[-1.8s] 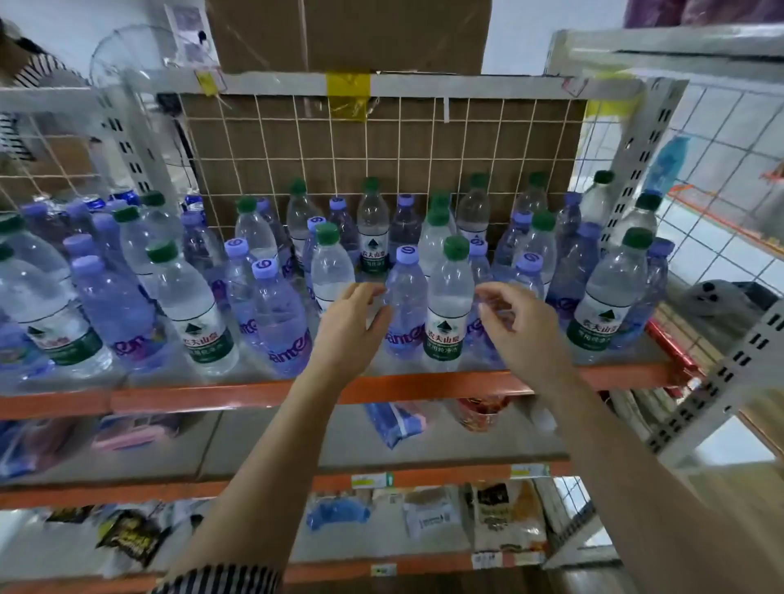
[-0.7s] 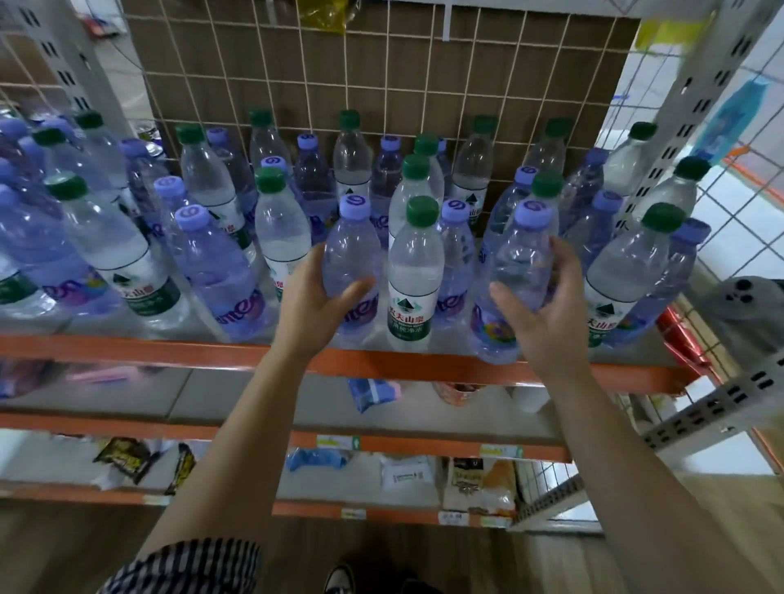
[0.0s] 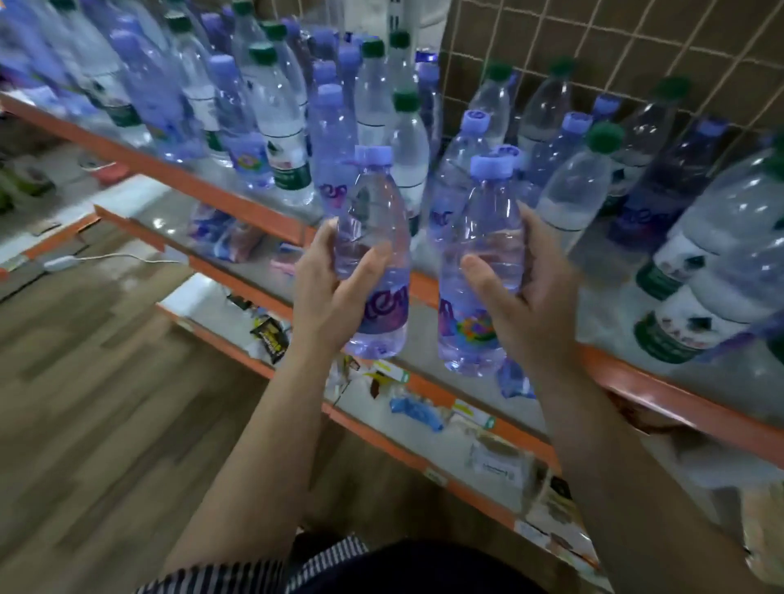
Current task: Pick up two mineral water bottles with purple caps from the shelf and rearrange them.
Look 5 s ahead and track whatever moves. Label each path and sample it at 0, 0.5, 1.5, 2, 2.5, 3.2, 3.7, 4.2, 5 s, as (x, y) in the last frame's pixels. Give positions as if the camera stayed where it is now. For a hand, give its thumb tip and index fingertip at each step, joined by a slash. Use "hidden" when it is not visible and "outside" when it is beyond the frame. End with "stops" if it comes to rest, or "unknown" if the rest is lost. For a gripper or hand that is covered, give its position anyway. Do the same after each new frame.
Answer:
purple-capped water bottle: (372, 255) (104, 199) outside outside outside outside outside outside outside
purple-capped water bottle: (481, 267) (203, 201) (44, 76) (9, 57) (20, 44) (38, 48) (49, 55) stops
left hand: (379, 240)/(371, 233) (113, 184)/(109, 172) outside outside outside/(5, 63) outside outside outside outside
right hand: (474, 252)/(498, 209) (192, 183)/(217, 162) (28, 61)/(59, 54) (4, 53)/(24, 30) (4, 46)/(37, 30) (21, 42)/(52, 37) (30, 51)/(62, 40) (4, 61)/(8, 52) (41, 104)/(46, 108)

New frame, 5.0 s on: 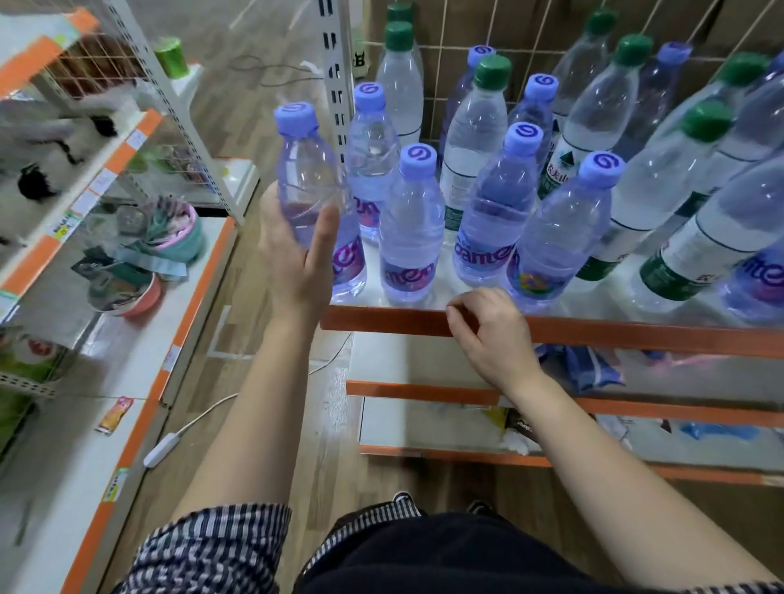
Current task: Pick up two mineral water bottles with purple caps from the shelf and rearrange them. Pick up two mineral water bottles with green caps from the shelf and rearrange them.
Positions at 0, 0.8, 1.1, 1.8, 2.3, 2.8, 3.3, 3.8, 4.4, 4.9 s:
purple-capped water bottle: (318, 206) (355, 214) (361, 214) (401, 212) (401, 212) (401, 212) (401, 212) hidden hidden hidden
green-capped water bottle: (643, 196) (643, 196) (643, 196) (643, 196) (643, 196) (674, 214) (689, 211) (725, 336) outside outside
green-capped water bottle: (717, 233) (717, 233) (717, 233) (717, 233) (717, 233) outside outside outside outside outside
left hand: (326, 200)/(298, 191) (362, 191)/(327, 169) (366, 190)/(332, 179) (757, 110)/(733, 77) (716, 170)/(672, 101) (738, 190)/(684, 144) (721, 249)/(674, 203) (778, 344)/(724, 330) outside outside
right hand: (453, 309)/(456, 312) (483, 280)/(478, 280) (519, 274)/(510, 272) outside (719, 235)/(761, 190) (741, 242)/(780, 203) (764, 261)/outside outside outside outside

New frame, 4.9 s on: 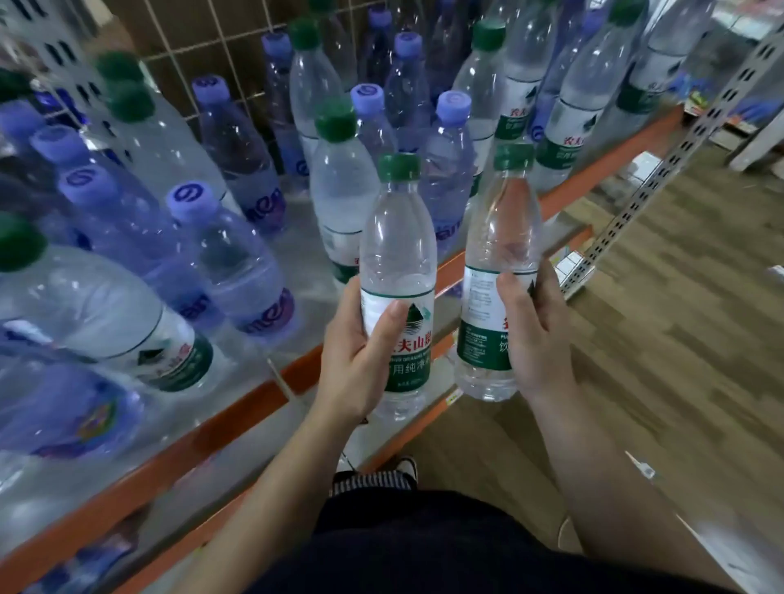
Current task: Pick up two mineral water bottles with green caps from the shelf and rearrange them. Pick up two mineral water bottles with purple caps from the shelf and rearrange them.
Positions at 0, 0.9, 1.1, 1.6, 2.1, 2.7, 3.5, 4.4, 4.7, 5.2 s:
green-capped water bottle: (398, 284) (581, 137) (576, 135) (569, 117) (542, 101) stops
green-capped water bottle: (500, 276) (670, 68) (646, 65) (613, 71) (612, 85) stops
purple-capped water bottle: (446, 171) (446, 171) (446, 171) (446, 171) (446, 171) (446, 171) (437, 175) (516, 157) (509, 161) (512, 172)
purple-capped water bottle: (376, 141) (376, 141) (376, 141) (376, 141) (376, 141) (376, 141) (376, 141) (381, 160) (390, 164) (463, 199)
left hand: (401, 294)/(396, 271) (608, 133)/(559, 137) (602, 139)/(557, 139) (589, 129)/(547, 125) (562, 117)/(510, 114) (545, 166)/(516, 171) (444, 235)/(428, 222) (406, 158)/(341, 139) (417, 161)/(352, 148) (481, 191)/(426, 172)
right hand: (502, 272)/(499, 253) (678, 83)/(659, 68) (643, 80)/(642, 61) (614, 94)/(608, 76) (620, 123)/(621, 108) (606, 143)/(583, 147) (429, 198)/(439, 149) (512, 173)/(513, 136) (508, 176)/(502, 156) (524, 168)/(494, 158)

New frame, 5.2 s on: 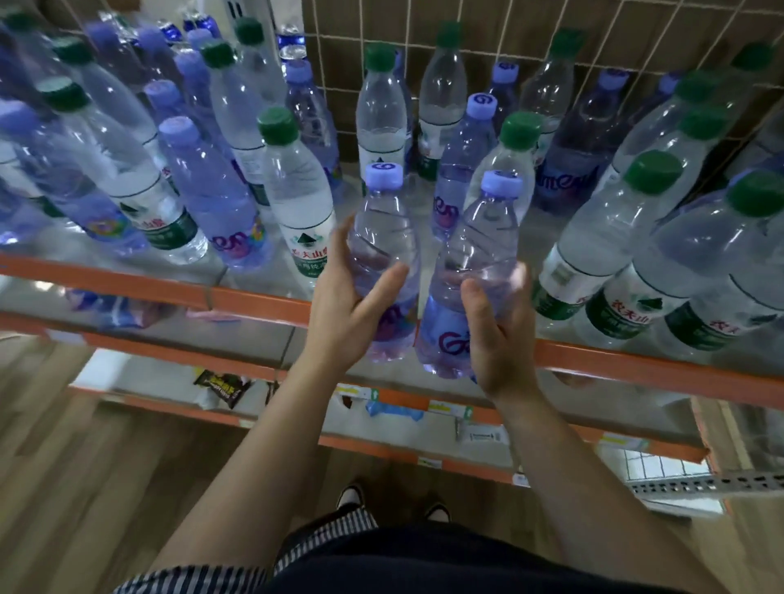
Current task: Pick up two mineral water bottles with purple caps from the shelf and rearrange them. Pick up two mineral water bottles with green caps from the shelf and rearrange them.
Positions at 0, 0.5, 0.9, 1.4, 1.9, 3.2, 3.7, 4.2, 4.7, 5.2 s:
purple-capped water bottle: (472, 277) (187, 350) outside outside outside outside outside outside stops
purple-capped water bottle: (383, 261) (96, 400) outside outside outside outside stops
left hand: (399, 265)/(368, 216) (68, 373)/(86, 347) outside outside outside outside outside outside outside outside
right hand: (467, 278)/(478, 255) (192, 341)/(198, 308) outside outside outside outside outside outside outside outside

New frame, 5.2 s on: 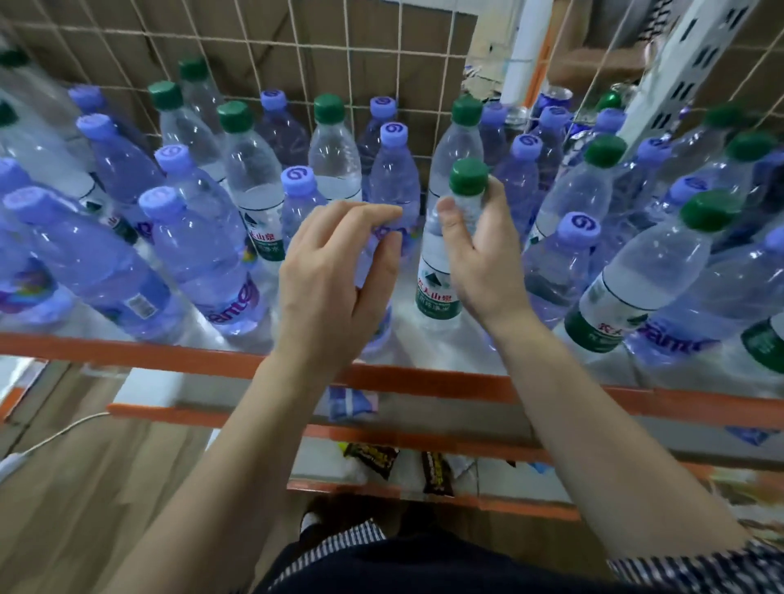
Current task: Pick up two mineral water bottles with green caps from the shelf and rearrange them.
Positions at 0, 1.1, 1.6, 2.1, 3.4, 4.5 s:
green-capped water bottle: (448, 242) (427, 210) (480, 155) (532, 251) outside outside
green-capped water bottle: (334, 165) (346, 160) (379, 61) (442, 150) outside outside
left hand: (383, 225)/(390, 214) (362, 120)/(320, 126) outside (462, 2)/(469, 22) outside outside
right hand: (444, 200)/(457, 185) (433, 146)/(440, 135) (509, 49)/(512, 26) (577, 128)/(560, 125) outside outside

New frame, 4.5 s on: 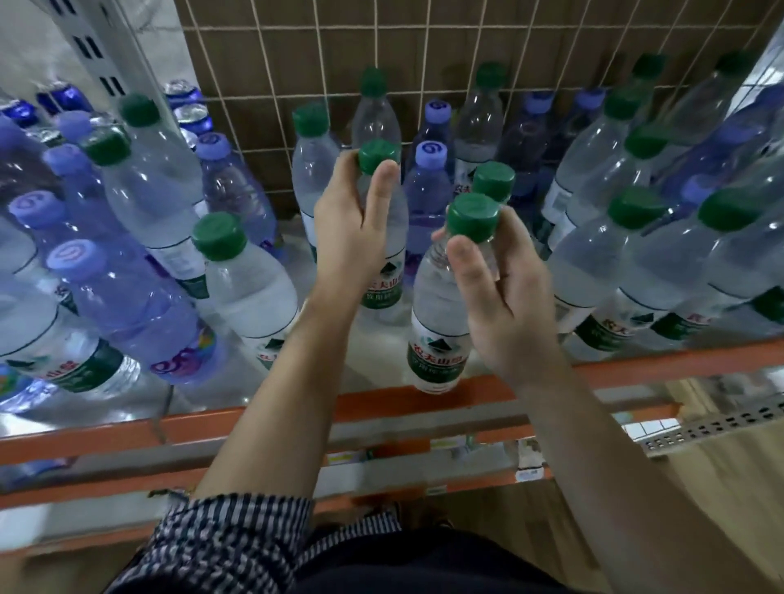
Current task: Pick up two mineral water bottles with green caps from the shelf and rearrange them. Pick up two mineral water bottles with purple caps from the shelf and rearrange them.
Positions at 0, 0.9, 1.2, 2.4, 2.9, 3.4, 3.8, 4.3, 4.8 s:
green-capped water bottle: (450, 294) (356, 288) (367, 293) (367, 293) (367, 293) (367, 293) (367, 293) (367, 293) hidden
green-capped water bottle: (382, 233) (391, 208) (391, 208) (391, 208) (391, 208) (391, 208) (391, 208) (391, 208) hidden
purple-capped water bottle: hidden hidden hidden (707, 245) (707, 245) (718, 237) outside outside outside
purple-capped water bottle: hidden hidden hidden (760, 163) (760, 163) (756, 156) outside outside hidden
left hand: (382, 164)/(380, 170) (322, 349)/(323, 346) (360, 308)/(373, 305) outside/(781, 127) (762, 147)/(740, 163) (719, 201)/(689, 194) outside outside unknown
right hand: (453, 235)/(444, 226) (338, 235)/(341, 225) (371, 220)/(382, 177) outside (696, 157)/(686, 143) (693, 148)/(740, 128) outside outside unknown

